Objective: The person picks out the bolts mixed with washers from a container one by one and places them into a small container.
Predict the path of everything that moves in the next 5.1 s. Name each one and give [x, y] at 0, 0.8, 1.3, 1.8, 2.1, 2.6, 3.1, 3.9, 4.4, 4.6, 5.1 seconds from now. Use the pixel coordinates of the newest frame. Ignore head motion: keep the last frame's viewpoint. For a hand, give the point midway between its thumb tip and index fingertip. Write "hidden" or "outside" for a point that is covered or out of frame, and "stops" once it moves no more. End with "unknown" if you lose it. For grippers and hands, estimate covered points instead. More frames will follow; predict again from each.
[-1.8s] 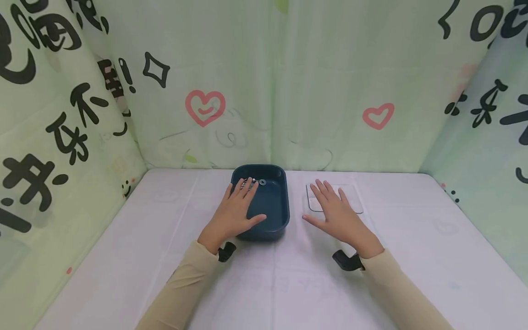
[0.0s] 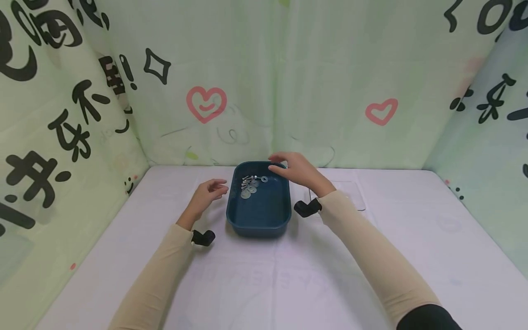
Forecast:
right hand: [276, 164] [252, 171] [250, 175] [251, 179] [252, 184] [250, 186] [251, 188] [251, 190] [251, 191] [251, 189] [250, 181]

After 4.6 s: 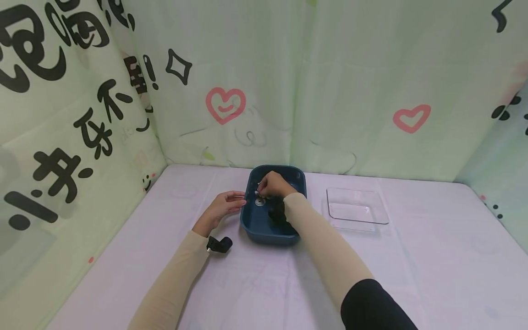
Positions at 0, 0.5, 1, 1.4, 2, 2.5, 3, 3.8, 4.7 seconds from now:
small silver bolt: [257, 192] [257, 185] [265, 174] [271, 171] [281, 173] [303, 176] [329, 180] [360, 192] [367, 202]
right hand: [266, 193] [266, 185] [273, 175] [280, 173] [290, 173] [311, 176] [337, 179] [366, 190] [374, 202]

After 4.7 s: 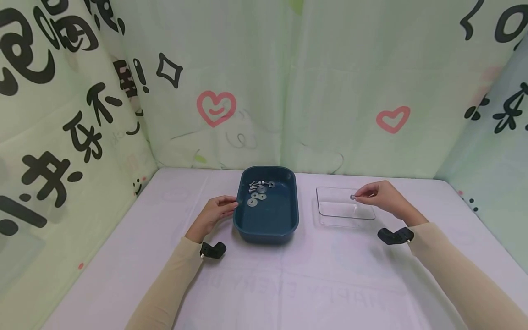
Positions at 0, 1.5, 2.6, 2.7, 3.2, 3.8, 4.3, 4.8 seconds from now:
small silver bolt: [353, 197] [336, 215] stops
right hand: [360, 199] [354, 191] [302, 164] [297, 164] [276, 164] [262, 174] [260, 180] [261, 184]

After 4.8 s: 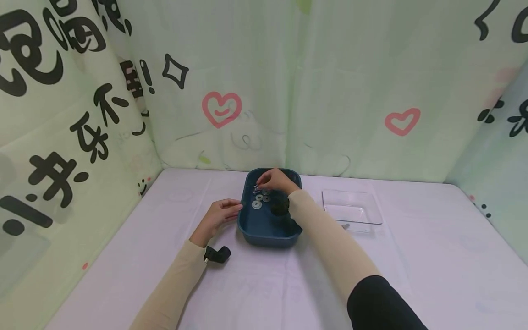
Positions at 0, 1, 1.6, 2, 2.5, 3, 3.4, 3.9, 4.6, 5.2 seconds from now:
right hand: [265, 186] [264, 191] [263, 195] [262, 198] [262, 198] [262, 192] [261, 191] [261, 187] [262, 187] [269, 191]

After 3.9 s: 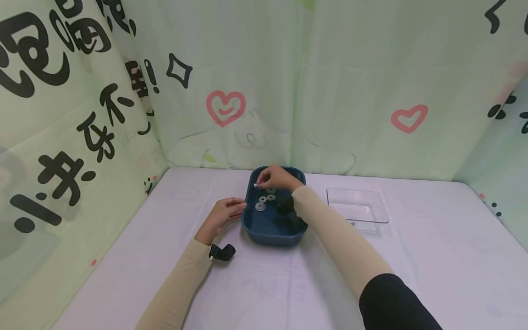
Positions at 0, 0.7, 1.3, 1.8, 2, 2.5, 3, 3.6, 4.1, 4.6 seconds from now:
small silver bolt: [257, 185] [256, 185] [262, 189] [271, 193] [277, 194] [299, 192] [319, 190] [343, 188] [354, 189] [361, 194]
right hand: [265, 186] [266, 185] [273, 189] [281, 193] [288, 194] [307, 193] [327, 190] [350, 187] [361, 187] [368, 192]

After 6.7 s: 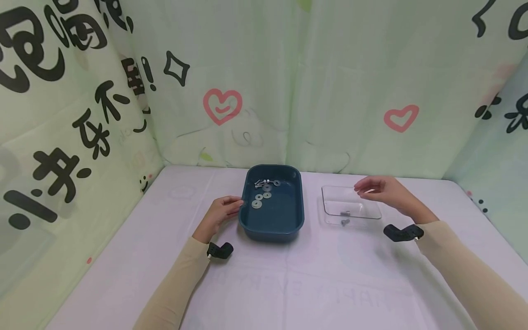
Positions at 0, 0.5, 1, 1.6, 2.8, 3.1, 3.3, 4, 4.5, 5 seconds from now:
right hand: [362, 192] [345, 180] [317, 165] [287, 161] [266, 172] [266, 174] [265, 176] [265, 181] [265, 185] [264, 189]

